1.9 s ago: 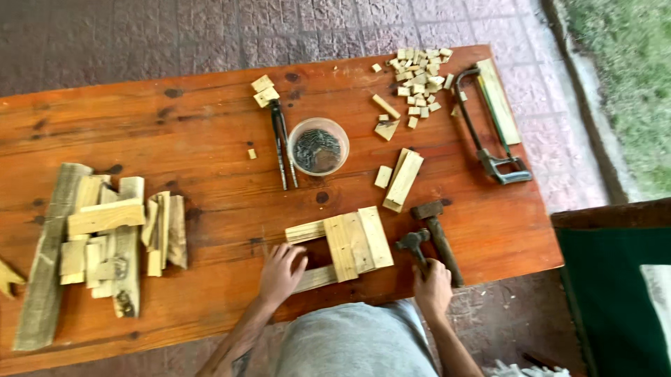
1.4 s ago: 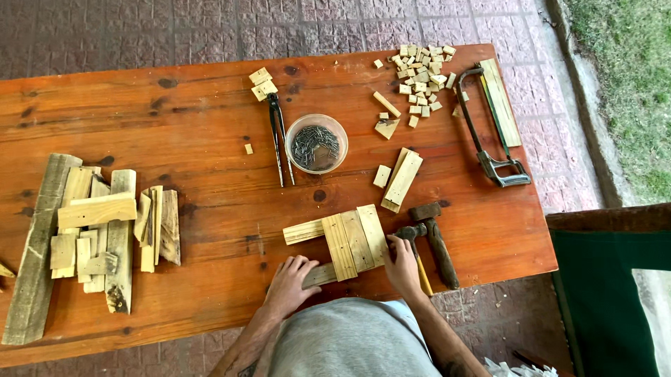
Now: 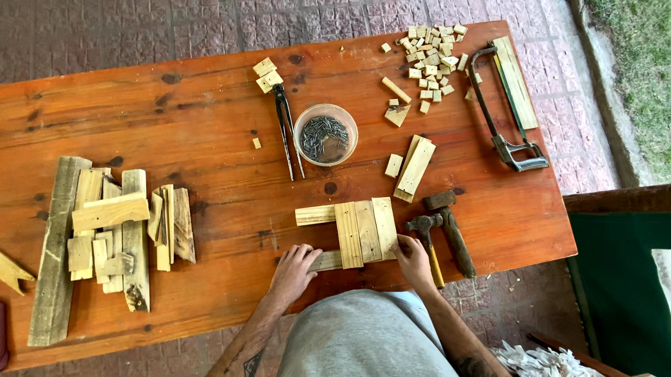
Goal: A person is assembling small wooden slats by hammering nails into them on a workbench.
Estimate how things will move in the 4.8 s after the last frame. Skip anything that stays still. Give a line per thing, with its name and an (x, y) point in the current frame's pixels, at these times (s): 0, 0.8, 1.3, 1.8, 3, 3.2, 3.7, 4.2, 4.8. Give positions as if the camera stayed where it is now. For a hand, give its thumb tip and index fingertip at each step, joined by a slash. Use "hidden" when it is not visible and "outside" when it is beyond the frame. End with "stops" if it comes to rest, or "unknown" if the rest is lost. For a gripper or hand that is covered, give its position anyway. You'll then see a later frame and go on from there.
pale wooden slat: (417, 167) (404, 160) (326, 234) (328, 237) stops
left hand: (316, 276)/(320, 254) (292, 265)/(292, 253) (312, 246)/(314, 230) (333, 273)/(321, 230) (320, 232)/(314, 233) (310, 182)/(319, 172) (330, 150)/(328, 138) (335, 143)/(332, 140) (298, 211)/(297, 203)
right hand: (391, 245)/(397, 235) (387, 176)/(403, 178) (320, 262)/(335, 250) (392, 238)/(401, 225) (396, 247)/(404, 232) (401, 265)/(409, 249) (432, 276)/(437, 263) (430, 272)/(436, 260) (383, 265)/(385, 253)

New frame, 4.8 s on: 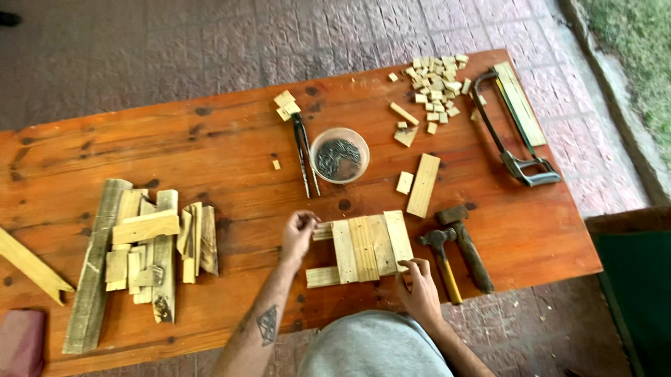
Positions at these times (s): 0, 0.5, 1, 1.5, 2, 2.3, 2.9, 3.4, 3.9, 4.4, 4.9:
ball-peen hammer with yellow handle: (443, 261) (443, 261) (443, 261) (443, 261) (443, 261) (443, 261) (445, 255) (450, 251) (389, 238) (361, 235) (360, 234)
small steel nail: (316, 221) (338, 225) (331, 225) (338, 223) stops
left hand: (315, 223)/(314, 215) (343, 228)/(342, 224) (335, 226)/(332, 223) (342, 226)/(338, 220) (344, 229)/(341, 223) (342, 229)/(341, 227) (344, 229)/(342, 228) (345, 229)/(344, 227) (343, 229)/(341, 228) stops
right hand: (398, 276)/(400, 264) (392, 276)/(393, 270) (398, 272)/(397, 269) (400, 271)/(399, 268) (407, 272)/(407, 269) (407, 273)/(406, 267) (441, 275)/(455, 267) (444, 259)/(457, 265) (391, 245)/(393, 252) (363, 238)/(369, 256) (361, 239)/(367, 255)

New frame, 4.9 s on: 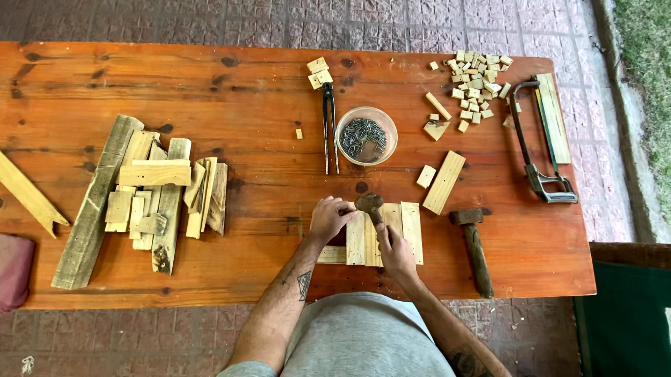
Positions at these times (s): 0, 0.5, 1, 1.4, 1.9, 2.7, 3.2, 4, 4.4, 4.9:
ball-peen hammer with yellow handle: (377, 222) (384, 220) (379, 222) (379, 225) (387, 220) (396, 220) (398, 221) (398, 225) (389, 226) (377, 226)
small steel nail: (354, 212) (356, 211) (355, 210) (355, 210) hidden hidden (354, 198) (356, 208) stops
left hand: (355, 214)/(353, 212) (355, 215)/(354, 212) (356, 215)/(355, 212) (358, 215)/(355, 212) (357, 218)/(354, 210) (361, 209)/(359, 208) (353, 202)/(356, 195) (357, 211)/(356, 208) (356, 214)/(355, 211) (356, 216)/(353, 213)
right hand: (378, 227)/(379, 243) (384, 224)/(382, 244) (378, 225)/(380, 244) (379, 227)/(382, 247) (385, 224)/(388, 243) (396, 225)/(395, 243) (397, 225)/(396, 243) (397, 228)/(395, 246) (392, 228)/(389, 246) (376, 229)/(377, 248)

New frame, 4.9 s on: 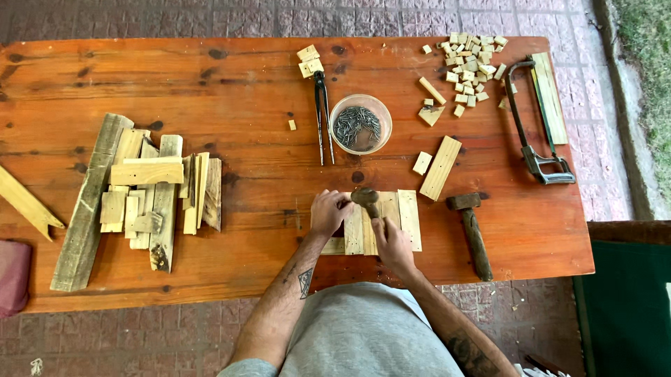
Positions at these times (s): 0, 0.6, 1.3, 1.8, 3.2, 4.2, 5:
ball-peen hammer with yellow handle: (374, 215) (375, 211) (382, 210) (374, 212) (373, 206) (458, 265) (456, 247)
left hand: (352, 206)/(350, 203) (352, 204)/(350, 202) (360, 242)/(346, 194) (361, 244)/(346, 193) (361, 242)/(347, 191) (357, 227)/(344, 189) (336, 254)/(338, 234)
right hand: (373, 218)/(375, 237) (370, 218)/(379, 237) (380, 215)/(386, 236) (372, 217)/(381, 236) (377, 213)/(378, 225) (455, 276)/(466, 274) (414, 246)/(419, 222)

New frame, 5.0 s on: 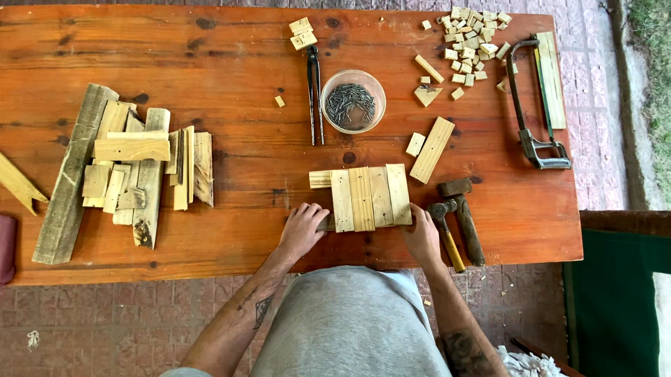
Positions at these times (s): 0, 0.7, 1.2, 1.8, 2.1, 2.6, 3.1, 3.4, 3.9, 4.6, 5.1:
ball-peen hammer with yellow handle: (446, 231) (446, 231) (446, 231) (446, 231) (446, 231) (446, 231) (446, 231) (446, 231) (445, 230) (444, 227) (377, 231)
small steel nail: hidden hidden hidden hidden (333, 143) (339, 218) stops
left hand: (325, 235)/(327, 215) (334, 237)/(328, 211) (346, 116)/(349, 114) (346, 103)/(345, 106) (337, 147)/(333, 142) (341, 222)/(341, 215) stops
right hand: (403, 229)/(410, 205) (397, 230)/(413, 203) (413, 249)/(420, 235) (430, 244)/(436, 235) (409, 230)/(412, 221) (374, 220)/(373, 212) (385, 229)/(386, 220) (385, 229)/(385, 221) (424, 229)/(426, 223) (439, 240)/(451, 234) (374, 245)/(382, 245)

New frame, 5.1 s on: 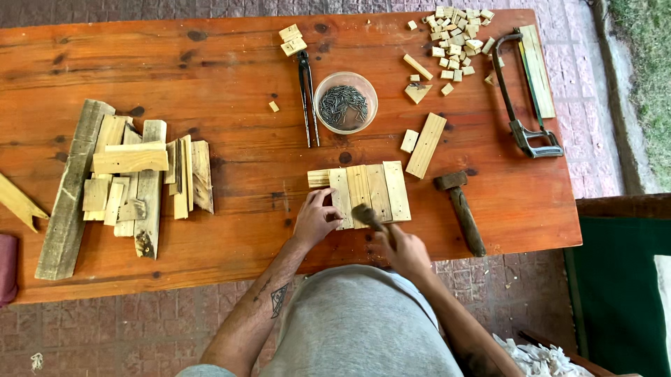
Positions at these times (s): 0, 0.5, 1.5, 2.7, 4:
ball-peen hammer with yellow handle: (377, 227) (366, 232) (366, 230) (367, 225) (380, 190)
left hand: (342, 222)/(341, 219) (341, 224)/(340, 220) (340, 237)/(338, 191) stops
right hand: (375, 241)/(383, 240) (364, 240)/(376, 247) (363, 237)/(375, 244) (362, 232)/(373, 242) (377, 195)/(385, 212)

